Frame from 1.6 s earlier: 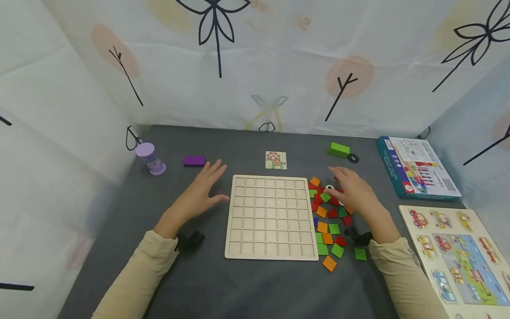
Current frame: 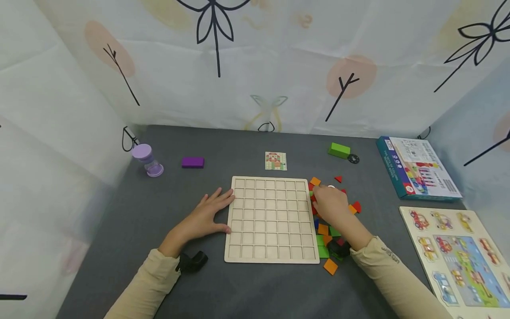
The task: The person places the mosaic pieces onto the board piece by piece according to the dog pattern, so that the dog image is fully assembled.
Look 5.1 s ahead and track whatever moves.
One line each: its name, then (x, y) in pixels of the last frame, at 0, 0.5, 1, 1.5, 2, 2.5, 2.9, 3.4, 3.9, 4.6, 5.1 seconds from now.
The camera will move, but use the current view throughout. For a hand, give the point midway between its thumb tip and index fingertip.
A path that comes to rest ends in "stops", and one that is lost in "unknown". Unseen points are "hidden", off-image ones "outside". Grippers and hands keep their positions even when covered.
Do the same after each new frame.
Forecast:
red quarter-circle tile: hidden (315, 195) (259, 180) (249, 183) stops
orange square tile: (316, 182) (316, 182) (316, 182) (316, 182) (316, 182) (316, 182) (315, 181) (282, 178) (260, 183) stops
right hand: (311, 203) (307, 196) (254, 181) (244, 185) (266, 177) (311, 180) (309, 181) (277, 180) (254, 186) (281, 182) (333, 183)

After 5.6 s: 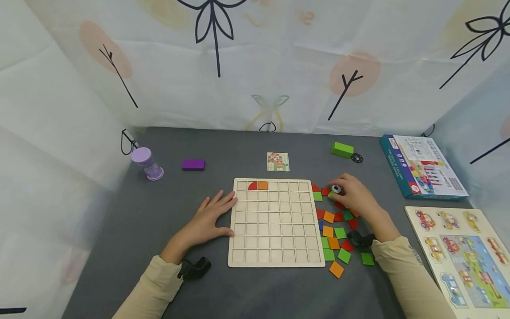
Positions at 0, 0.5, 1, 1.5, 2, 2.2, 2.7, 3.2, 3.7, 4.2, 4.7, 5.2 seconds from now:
red quarter-circle tile: (325, 192) (325, 190) (326, 186) (281, 182) (271, 184) stops
red quarter-circle tile: (316, 189) (316, 189) (316, 189) (316, 189) (316, 189) (316, 189) (316, 189) (314, 187) (315, 184) (316, 183) (259, 185) (241, 194)
right hand: (325, 192) (320, 192) (319, 188) (273, 185) (265, 189) (267, 187) (312, 183) (309, 189) (310, 185) (312, 183) (256, 187) (235, 195)

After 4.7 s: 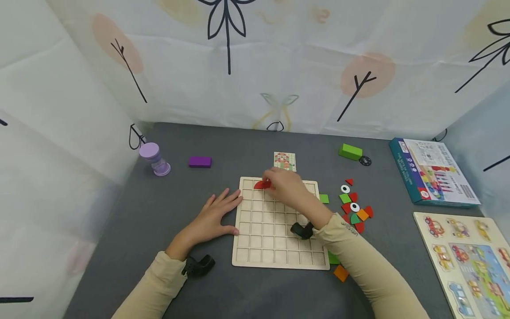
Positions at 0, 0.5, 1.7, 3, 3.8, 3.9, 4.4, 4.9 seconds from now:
red quarter-circle tile: (265, 184) (247, 193) stops
green square tile: (324, 198) (324, 198) (324, 198) (258, 201) (245, 204) stops
right hand: (262, 187) (242, 194) (320, 194) (257, 201) (246, 202) (256, 199) (319, 212) (320, 217)

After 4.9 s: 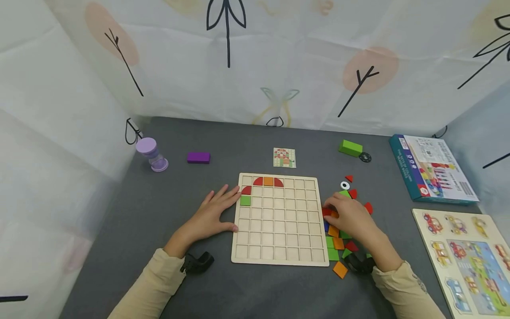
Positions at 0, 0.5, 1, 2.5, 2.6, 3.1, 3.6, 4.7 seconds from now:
red quarter-circle tile: (327, 212) (295, 196) (245, 212) stops
round white eye tile: (345, 185) (345, 185) (345, 185) (345, 185) (345, 185) (345, 185) (323, 182) (257, 190)
right hand: (320, 215) (286, 201) (241, 213) (347, 190) (347, 191) (344, 187) (316, 183) (252, 191)

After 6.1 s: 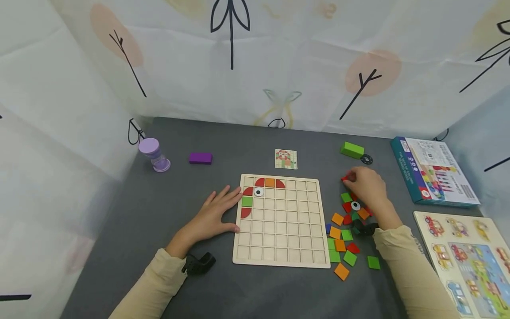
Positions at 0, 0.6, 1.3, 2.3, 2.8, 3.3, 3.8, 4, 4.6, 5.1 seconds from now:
red triangle tile: (345, 179) (272, 191) (270, 194) stops
round white eye tile: (355, 206) (355, 206) (355, 206) (356, 205) (355, 201) (287, 192) (281, 194) stops
right hand: (341, 181) (267, 193) (267, 195) (354, 205) (349, 204) (282, 194) (276, 196) (282, 195) (353, 195) (352, 197)

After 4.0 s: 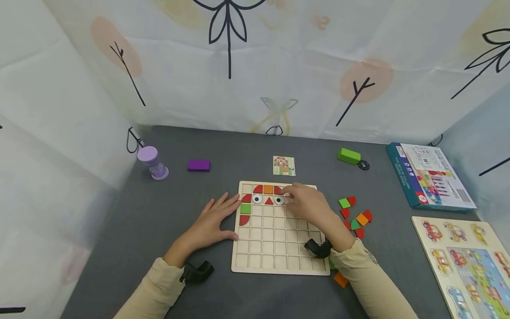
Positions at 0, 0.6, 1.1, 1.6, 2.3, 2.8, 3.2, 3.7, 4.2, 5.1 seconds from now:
red quarter-circle tile: (352, 201) (352, 201) (352, 200) (349, 202) (347, 202) (347, 202) (349, 202) (334, 198) (263, 208) (257, 211)
right hand: (280, 200) (350, 199) (349, 202) (343, 203) (344, 205) (341, 203) (343, 205) (328, 202) (259, 211) (256, 211)

